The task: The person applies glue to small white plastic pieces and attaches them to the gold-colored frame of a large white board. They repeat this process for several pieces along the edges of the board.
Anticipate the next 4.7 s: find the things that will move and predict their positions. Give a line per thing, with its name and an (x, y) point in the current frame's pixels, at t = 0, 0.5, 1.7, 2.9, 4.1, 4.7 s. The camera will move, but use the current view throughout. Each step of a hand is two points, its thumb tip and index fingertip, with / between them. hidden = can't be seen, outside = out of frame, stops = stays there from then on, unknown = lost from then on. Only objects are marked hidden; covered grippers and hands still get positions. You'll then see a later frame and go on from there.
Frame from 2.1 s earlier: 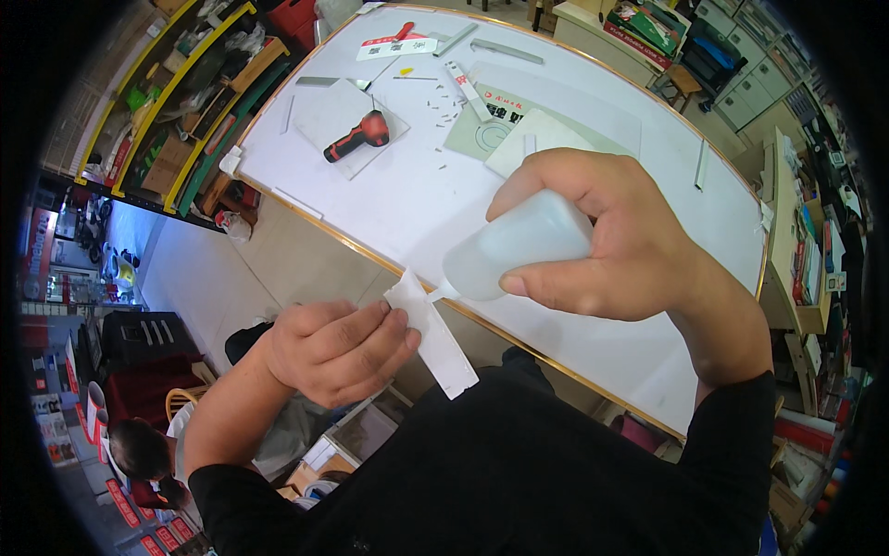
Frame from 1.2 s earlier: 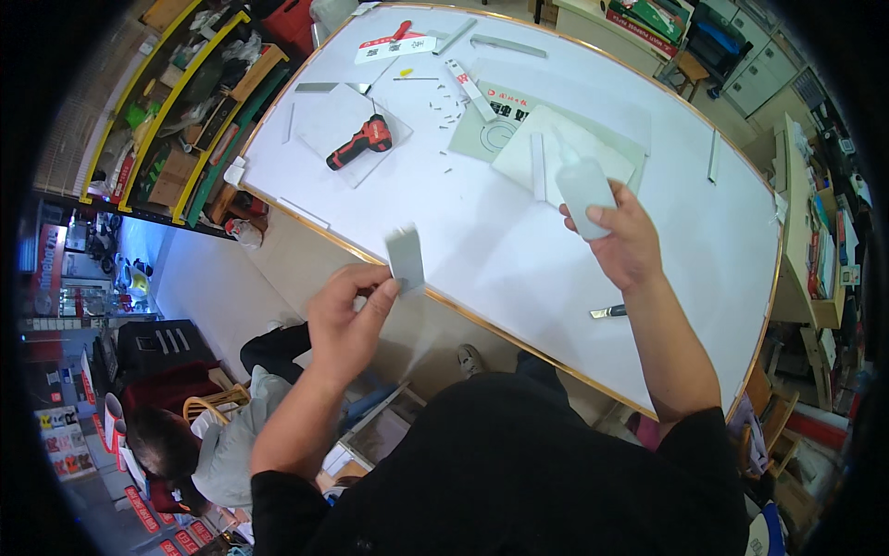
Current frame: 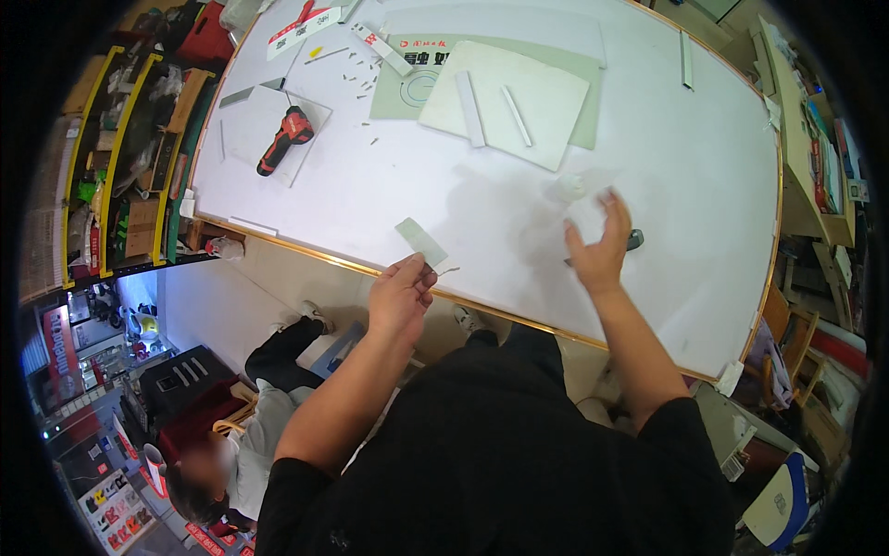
white plastic angle piece: (421, 243) (461, 248) (661, 314) (577, 304) (519, 304) (508, 305)
left hand: (416, 254)/(419, 261) (457, 254)/(457, 262) (486, 319)/(491, 311) (507, 324)/(514, 318) (472, 311)/(474, 305) (472, 311)/(481, 298)
right hand: (565, 224)/(586, 198) (487, 290)/(488, 284) (673, 332)/(678, 328) (597, 315)/(597, 314) (543, 309)/(542, 310) (535, 308)/(537, 307)

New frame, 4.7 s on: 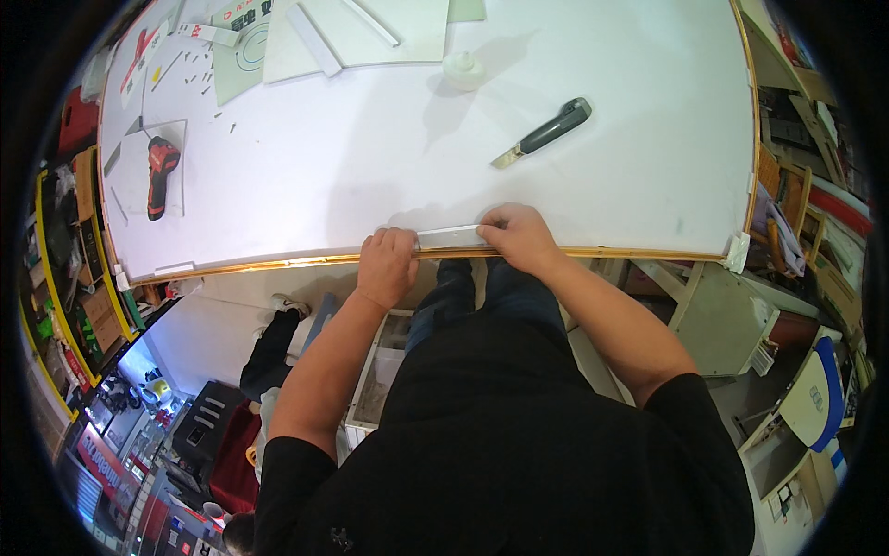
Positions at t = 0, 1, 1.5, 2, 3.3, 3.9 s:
left hand: (410, 257)/(414, 239) (409, 256)/(417, 225) (409, 257)/(418, 231) (410, 257)/(419, 231) (417, 260)/(424, 239) (446, 287)/(435, 278)
right hand: (480, 230)/(484, 228) (479, 231)/(480, 230) (477, 233)/(479, 234) (479, 255)/(482, 242) (472, 256)/(469, 246) (472, 259)/(463, 240)

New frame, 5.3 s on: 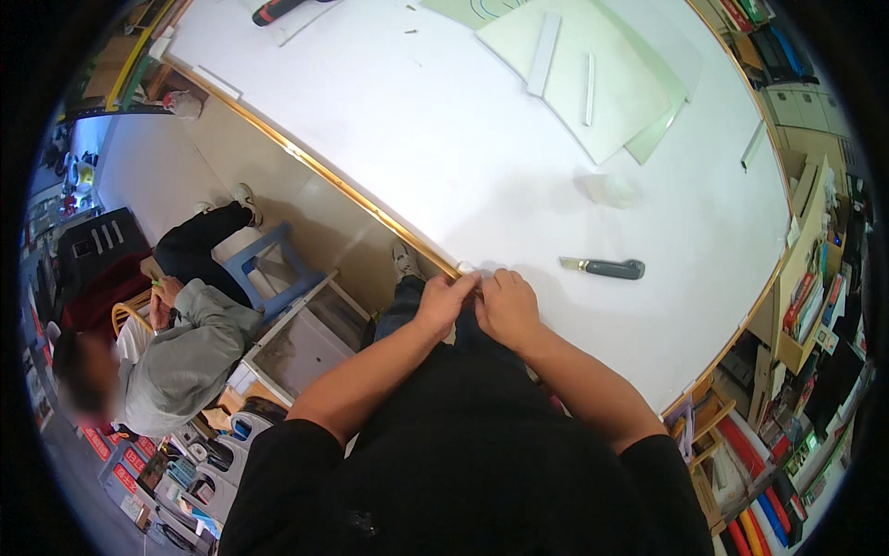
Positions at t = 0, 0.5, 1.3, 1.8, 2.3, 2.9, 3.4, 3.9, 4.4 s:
white plastic angle piece: (471, 270) (472, 269) (474, 272) (495, 289) (472, 277) (470, 276) (482, 280) stops
left hand: (474, 276)/(476, 276) (480, 269)/(475, 277) (475, 269)/(472, 278) (475, 269)/(470, 275) (440, 253)/(443, 262) (448, 257)/(451, 261) (455, 297)/(450, 304) (582, 399)/(590, 382) (573, 388)/(580, 385)
right hand: (481, 300)/(484, 288) (481, 298)/(482, 285) (471, 307)/(482, 281) (492, 309)/(507, 291) (530, 348)/(533, 363) (584, 396)/(572, 408) (600, 390)/(593, 388) (594, 389)/(593, 387) (610, 407)/(607, 406)

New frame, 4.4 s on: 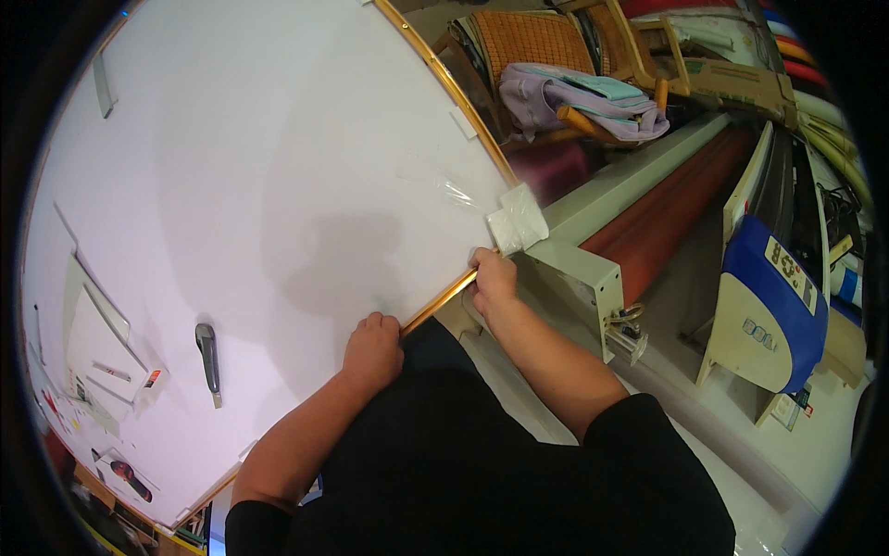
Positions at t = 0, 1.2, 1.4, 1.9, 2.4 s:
small thin plastic fragment: hidden (253, 375) (253, 375) (258, 324) (271, 260)
left hand: (390, 347)/(390, 334) (407, 338)/(410, 329) (418, 331)/(417, 321) (363, 362)/(351, 349) (305, 433)/(296, 424)
right hand: (469, 259)/(471, 256) (462, 315)/(463, 289) (457, 311)/(442, 297) (276, 109)/(274, 80) (287, 266)/(279, 259)

